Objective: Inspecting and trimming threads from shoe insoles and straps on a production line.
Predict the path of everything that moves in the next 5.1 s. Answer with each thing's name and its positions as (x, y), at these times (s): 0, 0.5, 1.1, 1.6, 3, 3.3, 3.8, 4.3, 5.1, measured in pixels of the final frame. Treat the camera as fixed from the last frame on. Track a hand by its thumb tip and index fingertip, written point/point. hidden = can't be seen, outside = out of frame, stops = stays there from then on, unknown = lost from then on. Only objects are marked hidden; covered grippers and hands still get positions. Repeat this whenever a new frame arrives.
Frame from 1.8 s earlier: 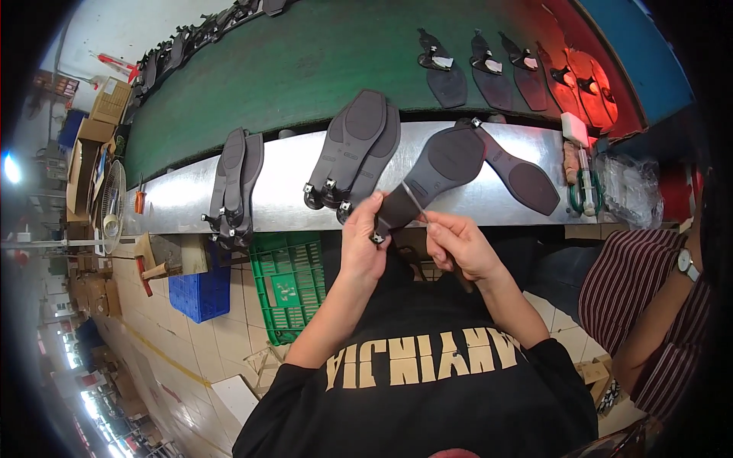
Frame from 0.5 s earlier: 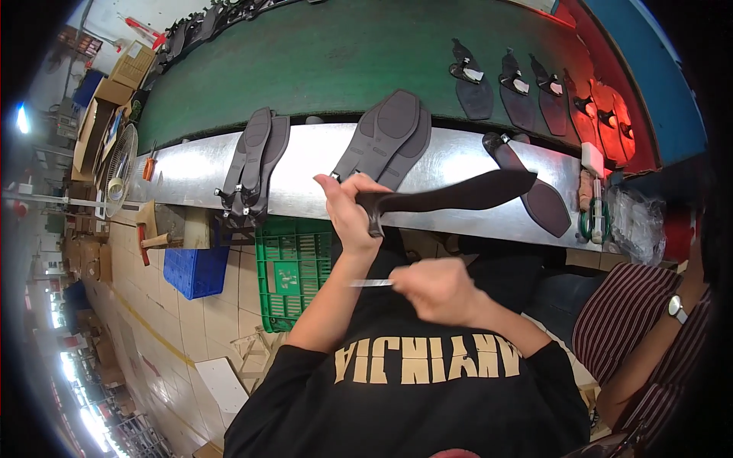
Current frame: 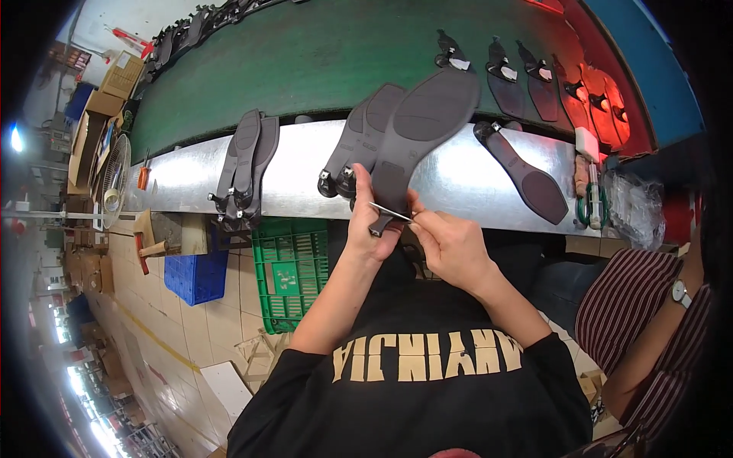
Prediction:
wooden-handled trimming knife: (419, 224) (399, 274) (426, 230) (448, 191) (426, 233) (438, 226) (441, 242) (421, 260) (399, 279)
black heeled shoe sole: (410, 143) (398, 147) (439, 174) (307, 110) (264, 153) stops
black heeled shoe sole: (371, 135) (371, 135) (371, 135) (371, 135) (431, 151) (435, 153) (461, 200) (459, 213) (322, 177)
left hand: (354, 167)/(398, 180) (362, 172)/(391, 180) (408, 194)/(422, 195) (285, 151)/(285, 139) (375, 182)/(396, 183) (374, 181)/(400, 195) (344, 192)/(392, 214) (322, 197)/(382, 221) (347, 183)/(370, 217)
right hand: (418, 228)/(420, 226) (398, 277)/(404, 274) (415, 227)/(411, 199) (423, 192)/(415, 164) (423, 234)/(415, 195) (437, 230)/(420, 206) (438, 232)/(412, 231) (416, 265)/(418, 261) (399, 283)/(405, 282)

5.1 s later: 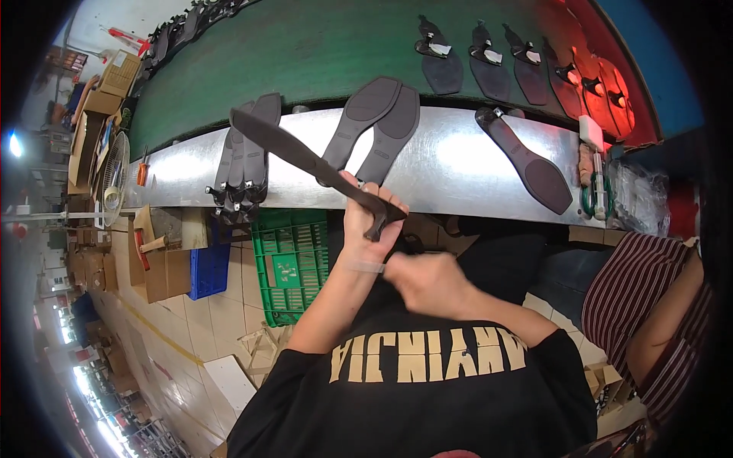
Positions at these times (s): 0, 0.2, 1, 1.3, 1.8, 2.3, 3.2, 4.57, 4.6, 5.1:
wooden-handled trimming knife: (395, 271) (424, 241) (423, 219) (419, 241) (451, 224) (445, 223) (464, 144) (475, 158) stops
green-handled scissors: (598, 189) (598, 189) (598, 189) (598, 189) (598, 189) (598, 189) (598, 189) (598, 189) (600, 184) (601, 172)
black heeled shoe sole: (315, 166) (321, 153) (354, 151) (370, 142) (352, 127) (354, 137) (382, 143) (373, 147) stops
left hand: (342, 172)/(366, 207) (341, 166)/(365, 199) (345, 166)/(379, 186) (344, 157)/(391, 150) (413, 189)/(401, 148) (422, 205)/(402, 159) (367, 176)/(379, 159) (364, 198)/(364, 183) (366, 199)/(365, 184) (372, 211)/(370, 191)
right hand: (395, 276)/(401, 275) (416, 245)/(405, 220) (414, 231)/(397, 200) (413, 237)/(405, 186) (446, 207)/(428, 176) (442, 206)/(422, 186) (460, 147)/(455, 132) (606, 195)/(608, 193) (602, 197)/(604, 194) (589, 188)/(594, 183)

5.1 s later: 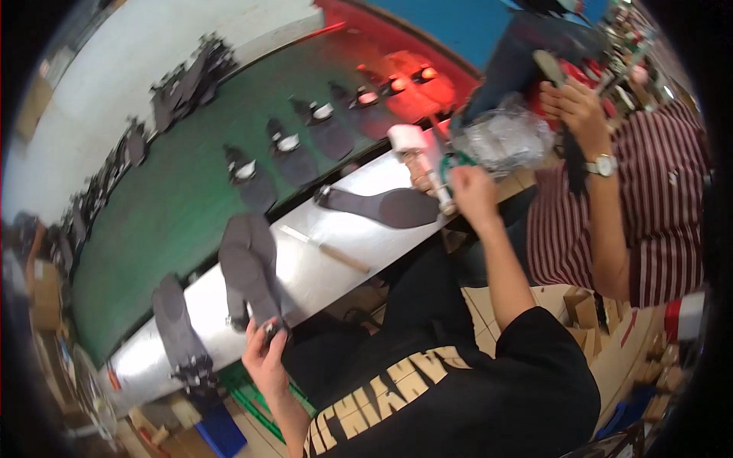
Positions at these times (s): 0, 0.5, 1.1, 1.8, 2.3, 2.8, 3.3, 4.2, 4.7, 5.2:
green-handled scissors: (454, 158) (473, 157) (362, 273) (317, 328) (320, 328) (323, 326) (347, 242) (350, 233) (355, 230) (379, 233)
black heeled shoe sole: (254, 292) (249, 286) (247, 286) (261, 293) (263, 295) (264, 295) (229, 298) (190, 308) stops
black heeled shoe sole: (266, 261) (266, 261) (266, 261) (266, 261) (266, 261) (266, 261) (266, 261) (266, 261) (259, 285) (264, 281)
left hand: (282, 335)/(272, 321) (276, 322)/(263, 310) (267, 327)/(259, 321) (278, 343)/(269, 335) (277, 343)/(269, 335) (278, 347)/(270, 336) (239, 341)/(234, 334) (285, 320)/(264, 309) (268, 316)/(258, 306) (280, 308)/(269, 297)
right hand: (455, 178)/(457, 169) (479, 167)/(482, 167) (388, 287)/(372, 265) (350, 354)/(341, 311) (349, 354)/(342, 312) (350, 350)/(345, 315) (368, 262)/(372, 231) (334, 271)/(330, 261) (398, 235)/(396, 220) (400, 257)/(389, 246)

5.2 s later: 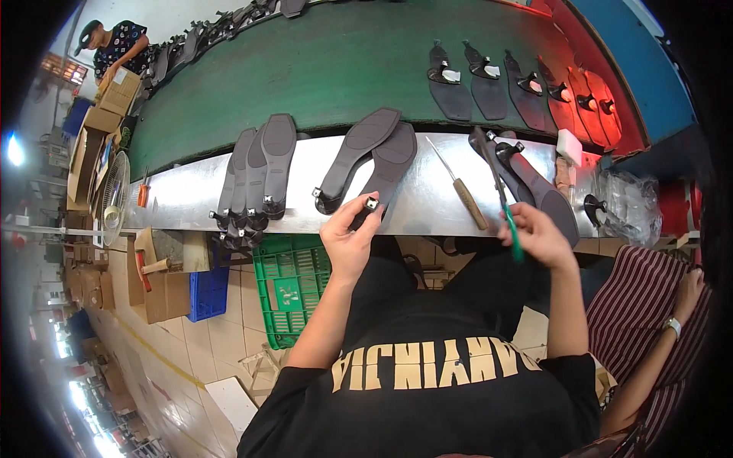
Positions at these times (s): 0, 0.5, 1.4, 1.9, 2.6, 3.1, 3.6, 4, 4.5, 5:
wooden-handled trimming knife: (458, 184) (458, 184) (458, 184) (458, 184) (458, 184) (458, 184) (458, 184) (468, 186) (399, 240) (401, 263)
green-handled scissors: (504, 200) (428, 232) (444, 214) (399, 203) (395, 210) (456, 186) (479, 174) (491, 186) stops
black heeled shoe sole: (353, 156) (353, 156) (353, 156) (352, 155) (355, 160) (363, 161) (363, 163) (352, 166) (386, 159) (415, 211)
left hand: (376, 211)/(372, 194) (374, 219)/(370, 204) (390, 230)/(383, 211) (345, 198)/(337, 185) (345, 205)/(339, 192) (347, 207)/(340, 196) (321, 194)/(338, 189) (328, 198)/(345, 192) (351, 200)/(368, 204) (315, 202)/(362, 220)
right hand: (506, 233)/(501, 217) (430, 270)/(453, 230) (443, 252)/(466, 229) (412, 232)/(429, 200) (407, 242)/(426, 208) (452, 210)/(475, 188) (475, 185)/(481, 170) (455, 180)/(449, 161) (400, 241)/(385, 208) (398, 265)/(387, 232)

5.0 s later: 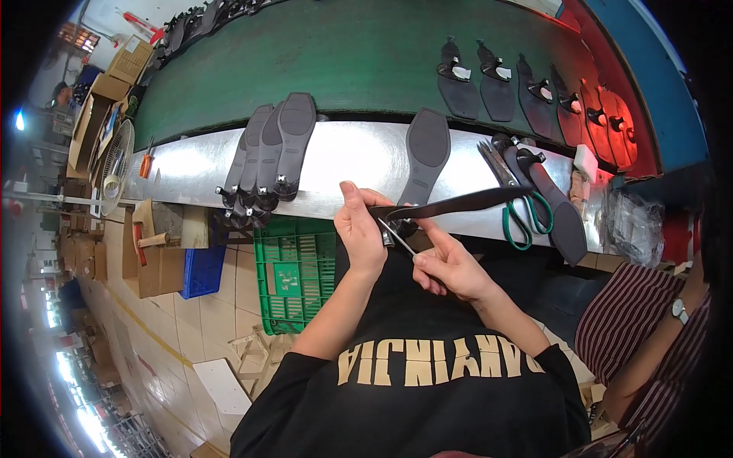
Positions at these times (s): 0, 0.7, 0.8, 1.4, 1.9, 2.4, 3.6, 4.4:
wooden-handled trimming knife: (417, 258) (419, 250) (417, 258) (404, 255) (436, 217) (420, 218) (433, 256) (435, 242)
black heeled shoe sole: (447, 207) (438, 218) (447, 211) (349, 147) (235, 153) (240, 163) stops
black heeled shoe sole: (423, 169) (423, 169) (423, 169) (423, 169) (423, 169) (416, 184) (453, 208) (346, 176)
left hand: (338, 186)/(384, 210) (317, 189)/(381, 219) (316, 187)/(375, 213) (348, 178)/(363, 192) (199, 171)/(207, 177) (370, 218)/(391, 221) (352, 222)/(386, 229) (359, 203)/(384, 219)
right hand: (416, 260)/(406, 225) (422, 251)/(420, 243) (415, 263)/(414, 256) (400, 260)/(409, 261) (417, 233)/(423, 201) (404, 236)/(411, 225) (432, 249)/(407, 243) (430, 251)/(433, 250)

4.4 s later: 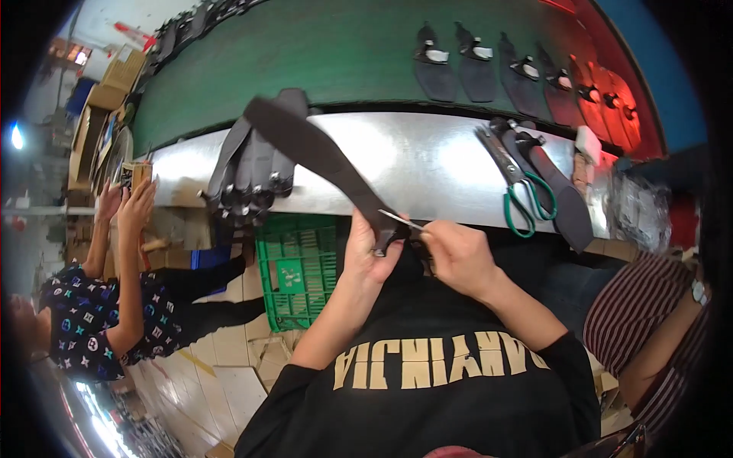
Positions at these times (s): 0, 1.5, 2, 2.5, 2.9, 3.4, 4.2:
wooden-handled trimming knife: (427, 232) (426, 250) (424, 255) (419, 264) (424, 255) (422, 248) hidden
black heeled shoe sole: (334, 169) (246, 160) stops
black heeled shoe sole: (558, 188) (405, 192) (423, 198) (430, 221) (437, 226) (355, 194) (417, 186)
left hand: (350, 196)/(376, 211) (365, 227)/(380, 224) (378, 218)/(388, 227) (341, 211)/(388, 226) (320, 214)/(381, 233) (354, 204)/(383, 218) (392, 210)/(402, 205)
right hand: (425, 242)/(427, 241) (426, 252)/(415, 229) (419, 256)/(406, 237) (416, 267)/(405, 237) (418, 263)/(406, 257) (418, 252)/(422, 251) (399, 248)/(391, 220)

